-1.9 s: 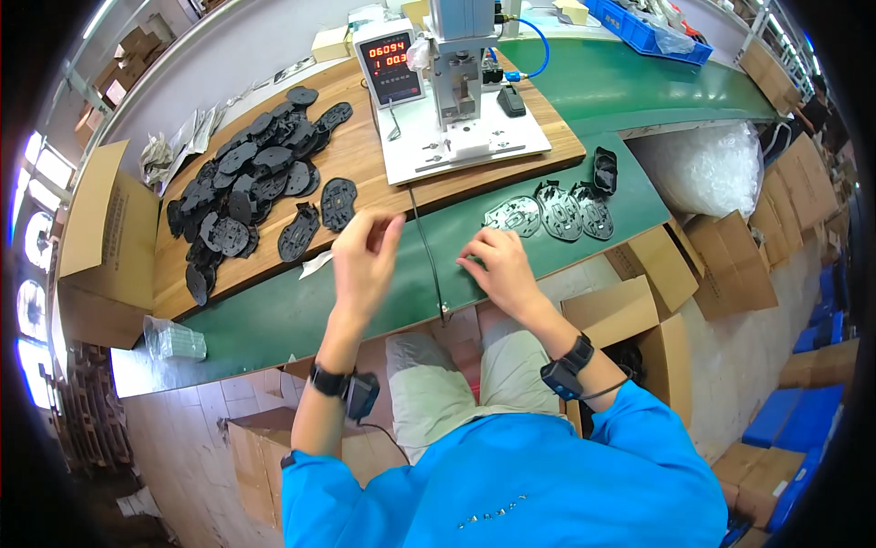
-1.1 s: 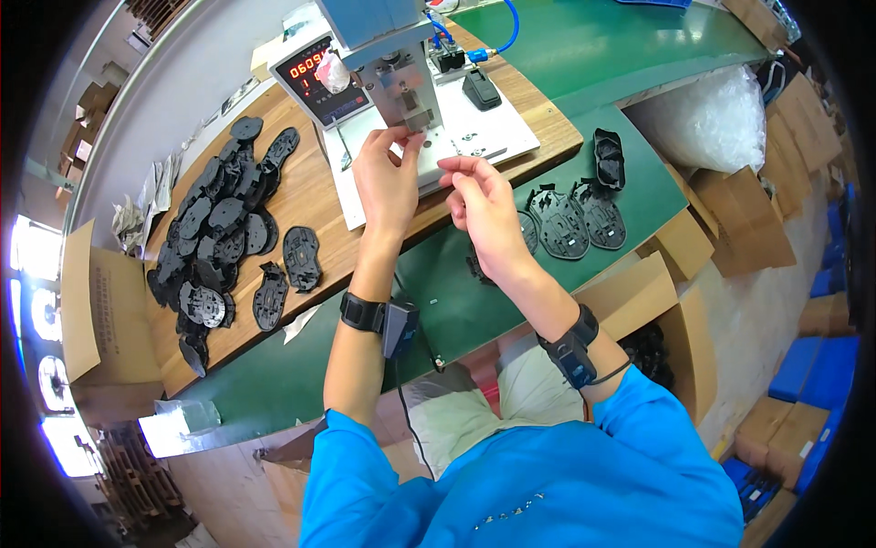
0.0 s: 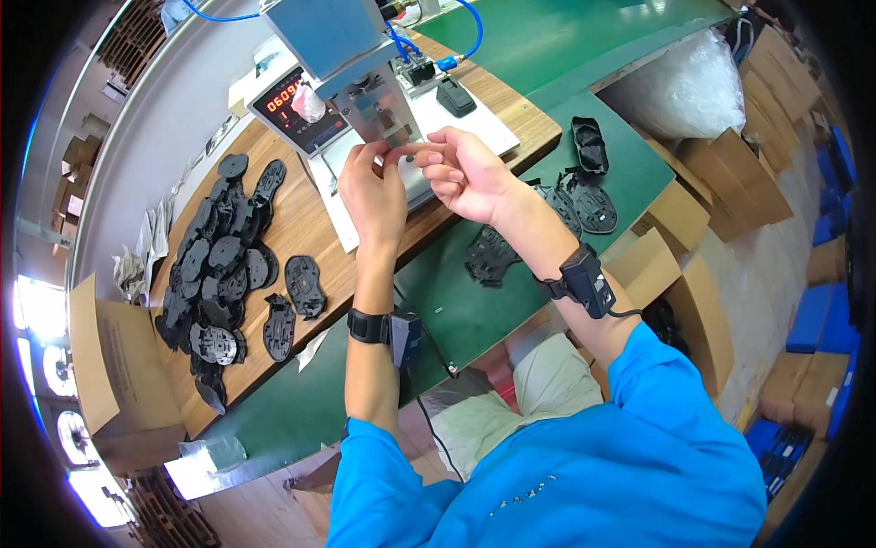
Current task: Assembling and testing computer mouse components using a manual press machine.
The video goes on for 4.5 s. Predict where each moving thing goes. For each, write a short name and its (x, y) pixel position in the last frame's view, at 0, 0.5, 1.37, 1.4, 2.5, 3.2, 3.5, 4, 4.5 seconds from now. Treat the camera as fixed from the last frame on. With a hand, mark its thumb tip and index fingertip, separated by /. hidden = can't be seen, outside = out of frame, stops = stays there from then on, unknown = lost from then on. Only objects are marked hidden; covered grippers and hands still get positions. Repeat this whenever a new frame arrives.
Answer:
left hand: (395, 151)/(385, 149) (391, 149)/(383, 148) (386, 161)/(387, 161) (385, 161)/(388, 162) (380, 172)/(406, 144) (383, 158)/(403, 155) (385, 159)/(405, 165) (382, 155)/(396, 159) (387, 163)/(384, 163)
right hand: (433, 137)/(402, 150) (435, 135)/(402, 148) (412, 147)/(412, 139) (412, 147)/(413, 139) (415, 140)/(419, 132) stops

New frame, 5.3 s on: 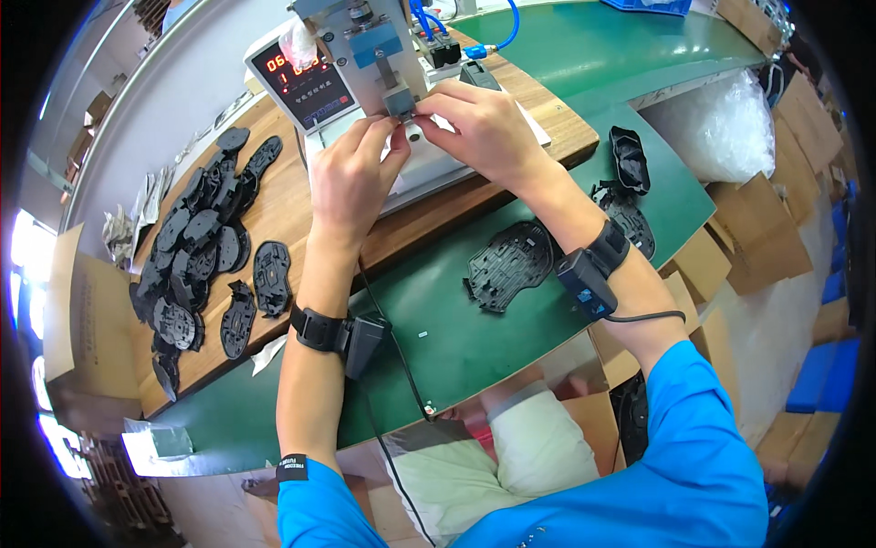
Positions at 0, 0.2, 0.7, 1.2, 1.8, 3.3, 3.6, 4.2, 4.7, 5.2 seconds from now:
right hand: (422, 123)/(421, 111) (421, 125)/(422, 116) (419, 124)/(421, 115) (436, 103)/(415, 117) (449, 106)/(430, 112) (408, 109)/(407, 126) (421, 96)/(419, 115) (457, 60)/(455, 66) (415, 118)/(411, 111) (432, 95)/(414, 114)

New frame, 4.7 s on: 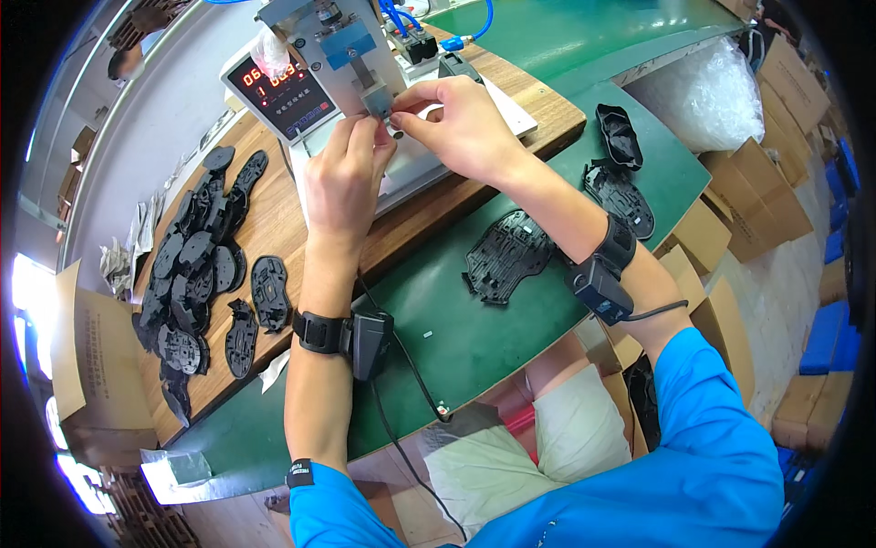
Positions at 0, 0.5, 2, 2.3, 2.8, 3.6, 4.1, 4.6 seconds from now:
left hand: (386, 141)/(376, 131) (378, 138)/(371, 126) (379, 140)/(371, 128) (378, 138)/(371, 127) (388, 126)/(369, 123) (382, 119)/(370, 125) (379, 119)/(368, 124) (373, 117)/(364, 122)
right hand: (394, 117)/(389, 111) (408, 91)/(392, 113) (408, 92)/(399, 107) (409, 88)/(402, 100) (415, 90)/(402, 106) (413, 97)/(392, 123) (430, 77)/(411, 109) (435, 83)/(396, 114)

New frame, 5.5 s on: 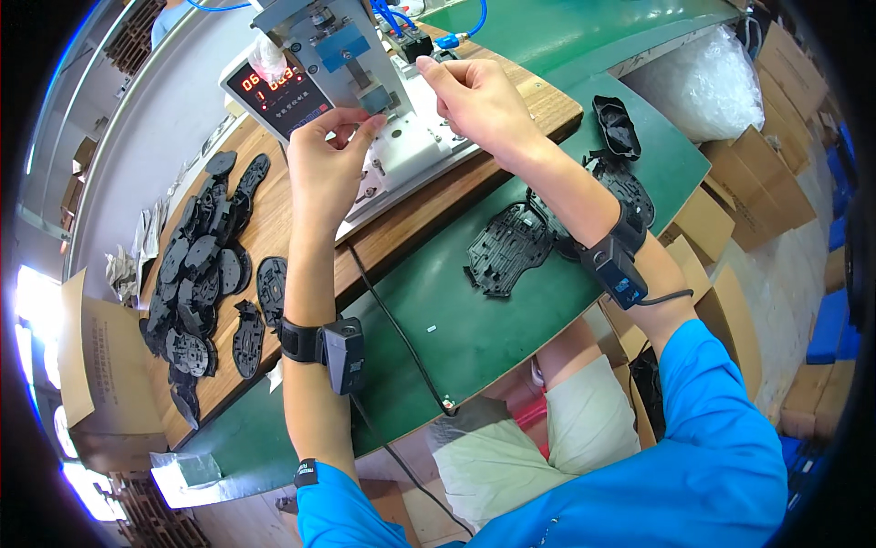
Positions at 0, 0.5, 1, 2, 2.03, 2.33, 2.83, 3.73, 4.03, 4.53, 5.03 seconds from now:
right hand: (418, 69)/(436, 101) (405, 116)/(403, 108) (402, 117)/(403, 108) (407, 104)/(396, 115) (409, 102)/(395, 114) (422, 91)/(399, 116) (432, 78)/(396, 110) (423, 75)/(406, 95) (417, 78)/(416, 100) (418, 77)/(411, 107) (413, 92)/(391, 114)

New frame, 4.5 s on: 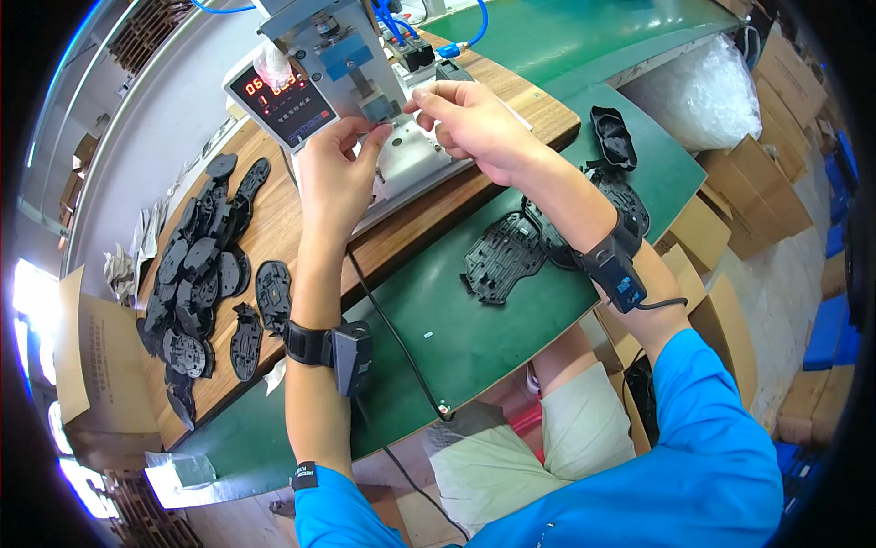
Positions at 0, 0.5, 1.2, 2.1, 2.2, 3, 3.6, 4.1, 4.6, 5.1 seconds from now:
left hand: (384, 132)/(370, 132) (379, 127)/(370, 131) (377, 132)/(367, 128) (379, 134)/(371, 132) (379, 134)/(370, 130) (382, 133)/(391, 130) (385, 130)/(397, 133) (375, 128)/(389, 122) (360, 123)/(379, 115) (392, 128)/(390, 131)
right hand: (416, 88)/(408, 117) (411, 102)/(389, 123) (406, 108)/(392, 120) (398, 126)/(397, 113) (397, 125)/(396, 112) (406, 116)/(407, 105) (402, 120)/(408, 110) stops

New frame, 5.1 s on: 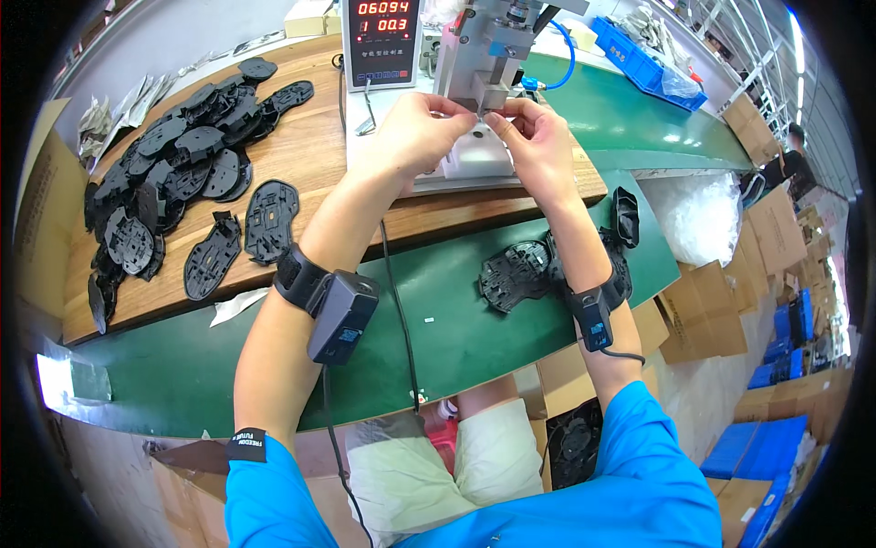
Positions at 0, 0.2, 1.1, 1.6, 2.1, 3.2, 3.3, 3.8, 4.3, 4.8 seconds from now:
left hand: (475, 120)/(467, 121) (474, 121)/(461, 115) (474, 116)/(465, 116) (470, 111)/(467, 109) (468, 109)/(464, 103) (469, 113)/(463, 109) stops
right hand: (488, 118)/(491, 116) (489, 123)/(493, 116) (490, 120)/(493, 117) (491, 117)/(483, 116) (523, 104)/(495, 110) (500, 123)/(480, 130) (497, 130)/(480, 135) (490, 136)/(476, 133) (505, 126)/(495, 133) (498, 122)/(502, 124)

